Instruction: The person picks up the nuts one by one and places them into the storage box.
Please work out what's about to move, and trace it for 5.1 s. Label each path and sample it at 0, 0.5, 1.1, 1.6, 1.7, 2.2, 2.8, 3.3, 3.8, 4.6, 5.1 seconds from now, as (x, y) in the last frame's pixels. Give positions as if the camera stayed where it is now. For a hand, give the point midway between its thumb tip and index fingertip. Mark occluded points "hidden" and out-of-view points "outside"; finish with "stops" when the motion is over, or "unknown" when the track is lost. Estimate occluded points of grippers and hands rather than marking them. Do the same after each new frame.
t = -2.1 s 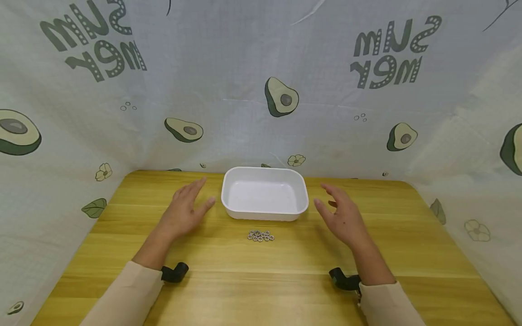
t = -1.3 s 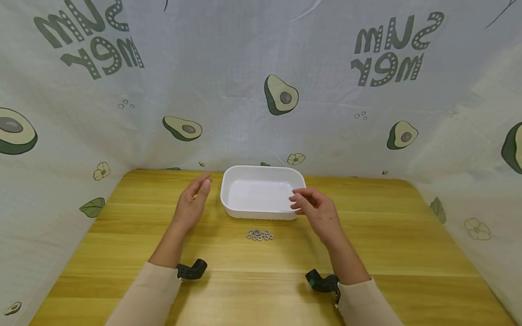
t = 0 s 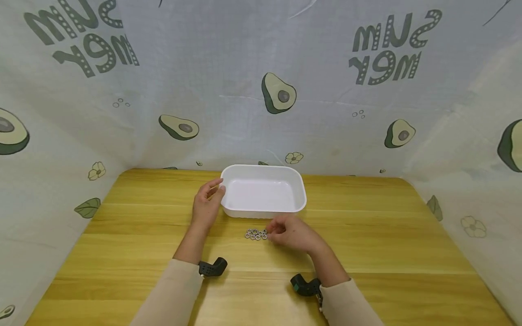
small silver hex nut: (269, 236) (269, 235) (268, 236) (268, 237) (269, 235) (267, 224) (266, 202) (261, 193) (262, 189) (255, 198) (255, 198)
right hand: (277, 238) (279, 239) (279, 241) (279, 242) (279, 242) (277, 230) (276, 205) (273, 195) (273, 191) (271, 189) (272, 195)

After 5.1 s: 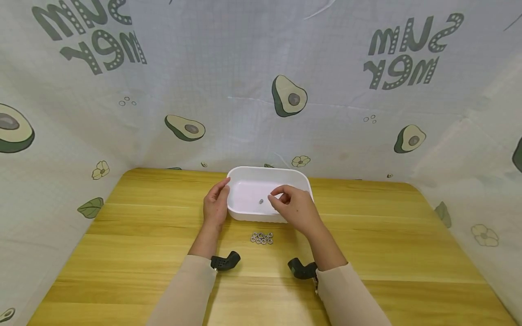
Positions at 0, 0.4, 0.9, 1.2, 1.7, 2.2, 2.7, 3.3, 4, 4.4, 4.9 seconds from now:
small silver hex nut: (270, 235) (270, 235) (270, 235) (270, 235) (268, 241) (271, 235) (275, 224) (277, 204) (268, 194) (261, 209) (261, 209)
right hand: (280, 200) (281, 217) (282, 240) (280, 242) (278, 246) (281, 241) (286, 229) (286, 209) (277, 197) (274, 195) (273, 196)

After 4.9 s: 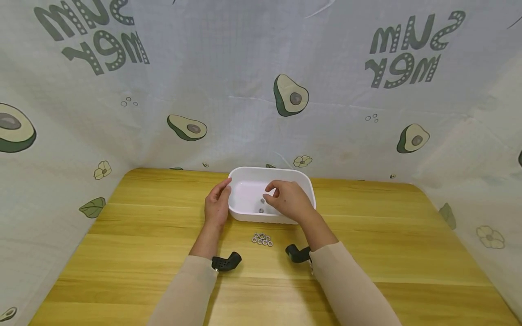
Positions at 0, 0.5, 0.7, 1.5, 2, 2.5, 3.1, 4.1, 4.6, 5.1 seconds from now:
small silver hex nut: (270, 244) (270, 244) (270, 244) (270, 244) (270, 245) (270, 243) (272, 229) (273, 193) (271, 188) (287, 205)
right hand: (274, 197) (276, 203) (277, 208) (281, 240) (281, 249) (280, 248) (282, 234) (282, 197) (279, 189) (276, 190)

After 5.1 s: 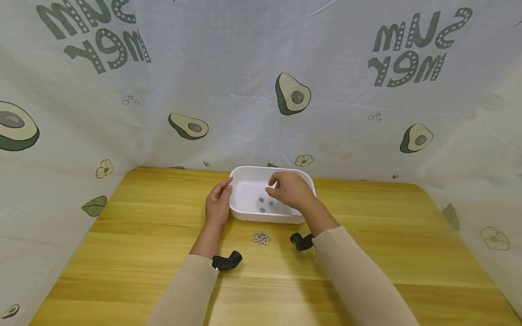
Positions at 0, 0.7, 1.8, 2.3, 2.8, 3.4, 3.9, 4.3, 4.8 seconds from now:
small silver hex nut: (268, 238) (268, 238) (268, 238) (268, 239) (272, 236) (278, 207) (271, 191) (266, 182) (267, 199)
right hand: (278, 190) (280, 195) (281, 231) (278, 244) (282, 241) (289, 212) (280, 194) (276, 186) (277, 188)

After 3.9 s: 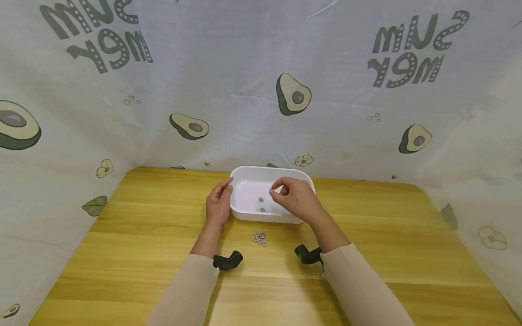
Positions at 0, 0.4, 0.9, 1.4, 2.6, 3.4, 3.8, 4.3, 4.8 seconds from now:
small silver hex nut: (264, 244) (264, 244) (264, 244) (264, 244) (264, 244) (264, 244) (264, 242) (273, 219) (280, 193)
right hand: (281, 194) (277, 185) (277, 188) (280, 190) (278, 217) (275, 247) (274, 247) (282, 224) (290, 197)

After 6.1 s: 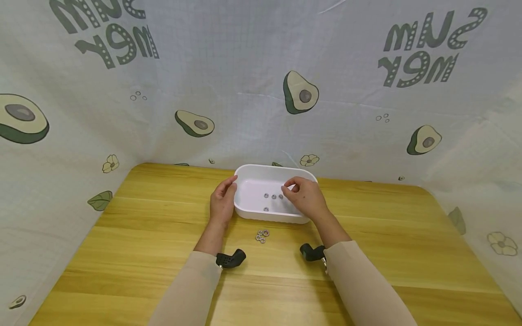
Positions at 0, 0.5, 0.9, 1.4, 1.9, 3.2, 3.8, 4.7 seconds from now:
silver hex nut: (266, 233) (266, 233) (266, 233) (266, 233) (266, 234) (288, 193) (287, 182) (294, 200)
right hand: (293, 190) (293, 190) (284, 207) (274, 230) (274, 238) (299, 198) (298, 185) (298, 188)

